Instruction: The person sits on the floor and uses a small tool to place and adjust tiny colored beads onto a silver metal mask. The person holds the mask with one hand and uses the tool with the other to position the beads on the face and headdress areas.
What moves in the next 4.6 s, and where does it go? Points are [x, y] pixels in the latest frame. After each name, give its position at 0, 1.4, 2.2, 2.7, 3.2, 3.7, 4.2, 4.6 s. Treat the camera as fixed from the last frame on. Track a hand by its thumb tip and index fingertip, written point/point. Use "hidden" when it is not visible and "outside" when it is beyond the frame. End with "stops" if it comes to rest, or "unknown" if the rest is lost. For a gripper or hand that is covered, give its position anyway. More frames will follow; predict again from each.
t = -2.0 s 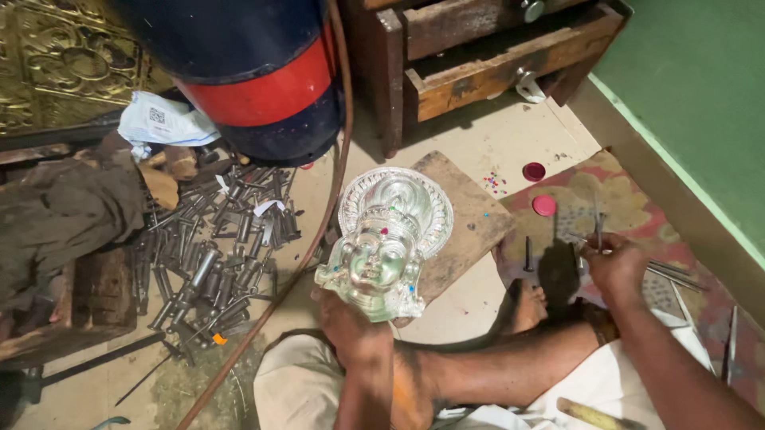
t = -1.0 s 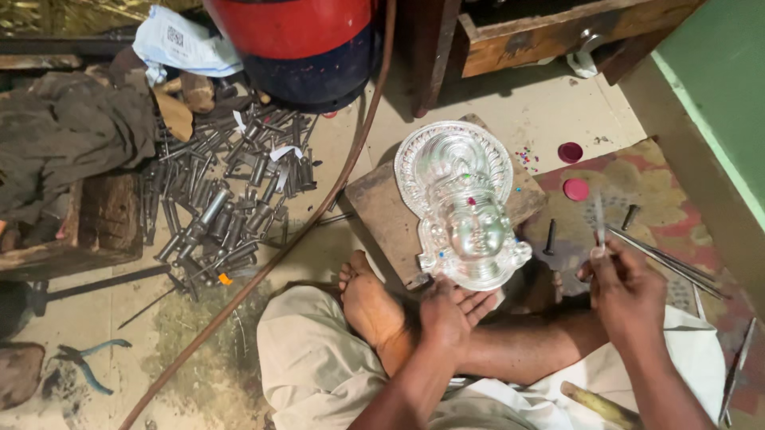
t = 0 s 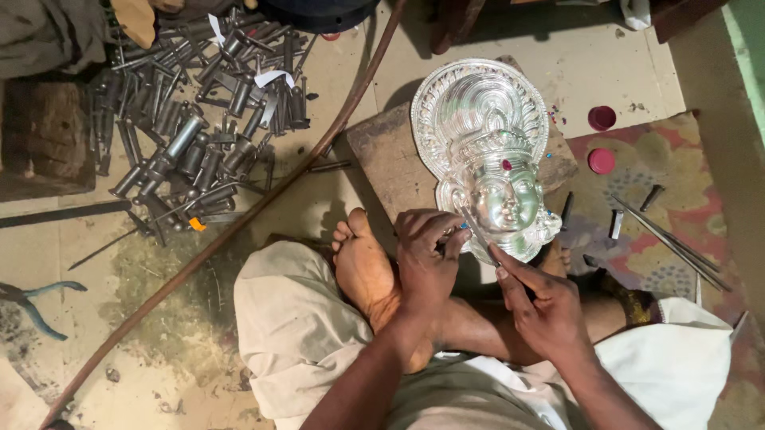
silver deity face mask: [490, 161] [473, 160] [463, 158] [468, 159] [475, 159] [475, 156] stops
thin metal hand tool: [479, 235] [463, 234] [470, 236] [486, 220] [467, 237] stops
left hand: [466, 232]/[459, 219] [441, 223]/[437, 217] [433, 227]/[434, 220] [436, 229]/[436, 222] [450, 227]/[448, 215] [447, 226]/[451, 222] stops
right hand: [500, 272]/[494, 242] [497, 276]/[487, 250] [512, 270]/[497, 247] [528, 256]/[508, 232] [491, 281]/[487, 255] [476, 270]/[474, 246] [479, 267]/[476, 243] [486, 263]/[479, 240]

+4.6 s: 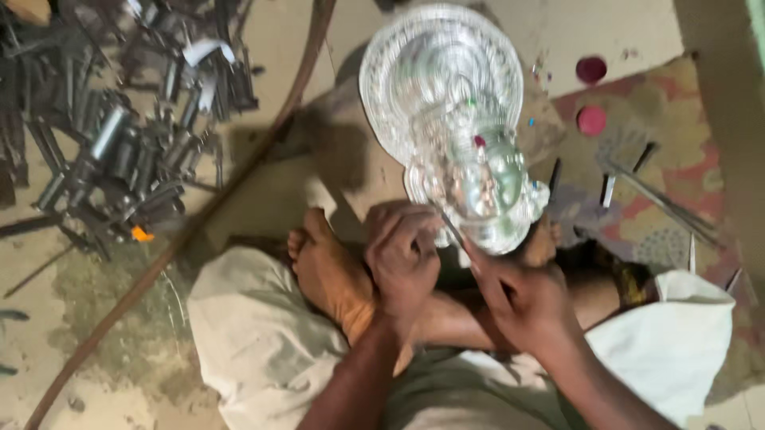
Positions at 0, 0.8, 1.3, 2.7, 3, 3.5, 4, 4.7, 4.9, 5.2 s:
silver deity face mask: [458, 131] [453, 135] [481, 142] [572, 152] [576, 140] [578, 129] [569, 113] [598, 128] [618, 119] [600, 131]
thin metal hand tool: [452, 229] [466, 202] hidden [609, 240] [585, 227] [573, 223] [554, 221] [571, 222] [624, 201] [594, 214]
left hand: [424, 220]/[434, 214] [432, 220]/[433, 215] [434, 239]/[418, 225] [539, 196]/[507, 156] [545, 198]/[524, 153] [543, 193]/[527, 144] [535, 192]/[519, 141] [557, 180]/[536, 138] [570, 184]/[548, 131] [557, 194]/[544, 139]
right hand: [476, 260]/[467, 235] [526, 242]/[499, 214] [561, 222]/[583, 193] [626, 337]/[644, 292] [618, 312]/[634, 266] [597, 301]/[605, 260] [570, 289]/[566, 250] [593, 281]/[593, 235] [625, 268]/[635, 228] [619, 291]/[634, 254]

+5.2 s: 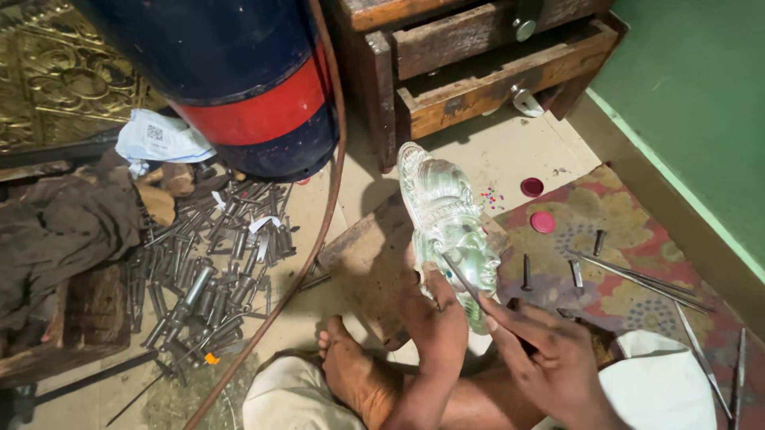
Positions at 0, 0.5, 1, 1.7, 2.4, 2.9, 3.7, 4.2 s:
thin metal hand tool: [461, 276] [452, 287] [443, 274] [452, 287] [444, 282] [488, 266] [445, 282] [439, 282]
left hand: [431, 268]/[420, 238] [430, 269]/[421, 243] [439, 265]/[425, 234] [428, 268]/[417, 242] [434, 271]/[424, 243] [431, 271]/[424, 246] [432, 273]/[418, 248] [429, 281]/[423, 255]
right hand: [498, 327]/[490, 297] [476, 329]/[460, 292] [483, 319]/[467, 283] [488, 335]/[474, 303] [481, 327]/[464, 294] [504, 315]/[502, 283] [479, 334]/[461, 298] [473, 324]/[458, 292]

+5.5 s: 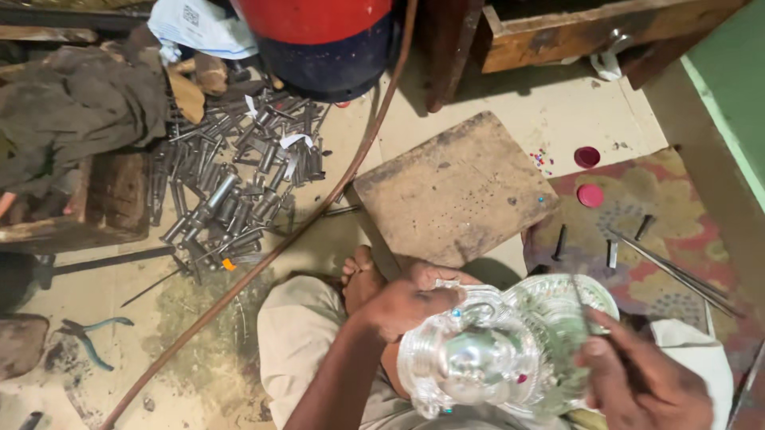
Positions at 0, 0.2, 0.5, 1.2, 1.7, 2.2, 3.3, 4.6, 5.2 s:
silver deity face mask: [512, 349] [493, 355] [473, 349] [440, 336] [427, 321] [423, 324] [410, 326] [433, 326] [421, 293]
thin metal hand tool: [582, 305] [511, 321] [470, 343] [414, 338] [416, 339] [413, 337] [418, 346] [427, 316] [410, 323]
left hand: [467, 299]/[486, 296] [443, 319]/[460, 314] [397, 325]/[406, 312] [394, 334]/[398, 310] [385, 333]/[393, 314] [392, 333]/[396, 312] [383, 337]/[387, 308] [393, 338]/[402, 313] [376, 331]/[370, 307]
right hand: [612, 364]/[611, 334] [539, 372]/[533, 335] [492, 374]/[481, 352] [433, 361]/[423, 341] [439, 365]/[428, 349] [446, 362]/[430, 343] [440, 328]/[441, 343] [462, 334]/[446, 321] [440, 362]/[425, 335]

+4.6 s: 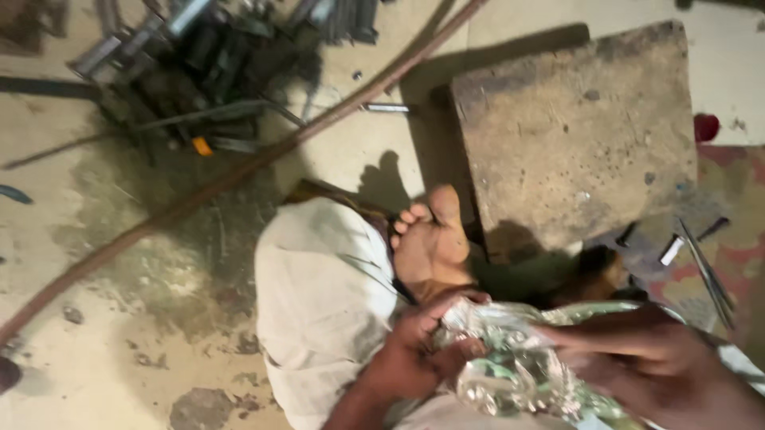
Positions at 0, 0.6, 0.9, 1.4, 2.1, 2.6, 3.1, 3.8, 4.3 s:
silver deity face mask: [544, 352] [567, 324] [558, 314] [556, 305] [562, 304] [560, 296] [556, 302] [567, 321] [563, 318]
thin metal hand tool: [514, 320] [511, 339] [503, 321] [499, 339] [495, 331] [509, 312] [484, 320] [541, 313] [496, 329]
left hand: [477, 348]/[482, 308] [477, 352]/[462, 305] [475, 347]/[458, 303] [478, 338]/[462, 295] [482, 334]/[465, 291] [484, 333]/[469, 290] [483, 339]/[469, 295] [481, 343]/[471, 294] [474, 343]/[463, 295]
right hand: [575, 370]/[548, 340] [549, 406]/[533, 364] [526, 387]/[510, 344] [530, 389]/[514, 342] [526, 380]/[507, 329] [573, 388]/[551, 343] [526, 372]/[504, 330] [565, 376]/[541, 340] [557, 393]/[529, 346]

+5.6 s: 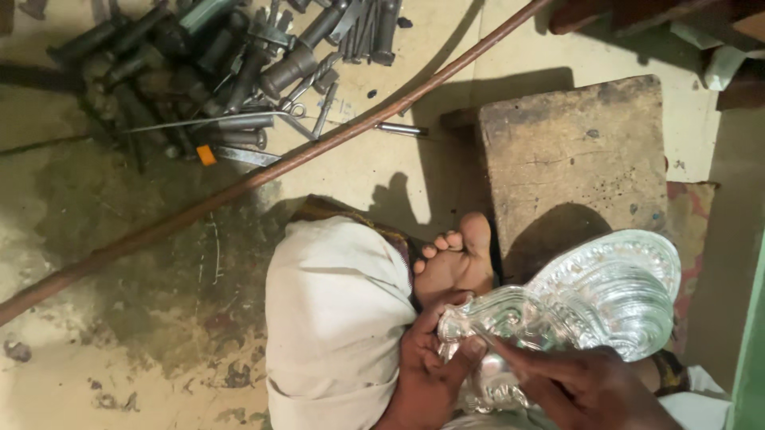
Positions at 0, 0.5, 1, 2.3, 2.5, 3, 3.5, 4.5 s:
silver deity face mask: [559, 318] [561, 318] [563, 346] [536, 390] [544, 381] [541, 384] [525, 364] [499, 344]
thin metal hand tool: [480, 332] [493, 338] [660, 364] [547, 310] [580, 302] [532, 326] [529, 307] [501, 284]
left hand: [481, 347]/[468, 299] [480, 344]/[467, 299] [479, 357]/[470, 310] [503, 327]/[493, 318] [505, 325]/[501, 318] [505, 330]/[498, 318] [499, 308]/[462, 277] [471, 285]/[437, 259]
right hand: [529, 393]/[505, 349] [547, 389]/[521, 350] [688, 395]/[676, 355] [576, 365]/[580, 323] [587, 356]/[578, 317] [564, 379]/[549, 336] [563, 360]/[552, 325] [538, 330]/[518, 294]

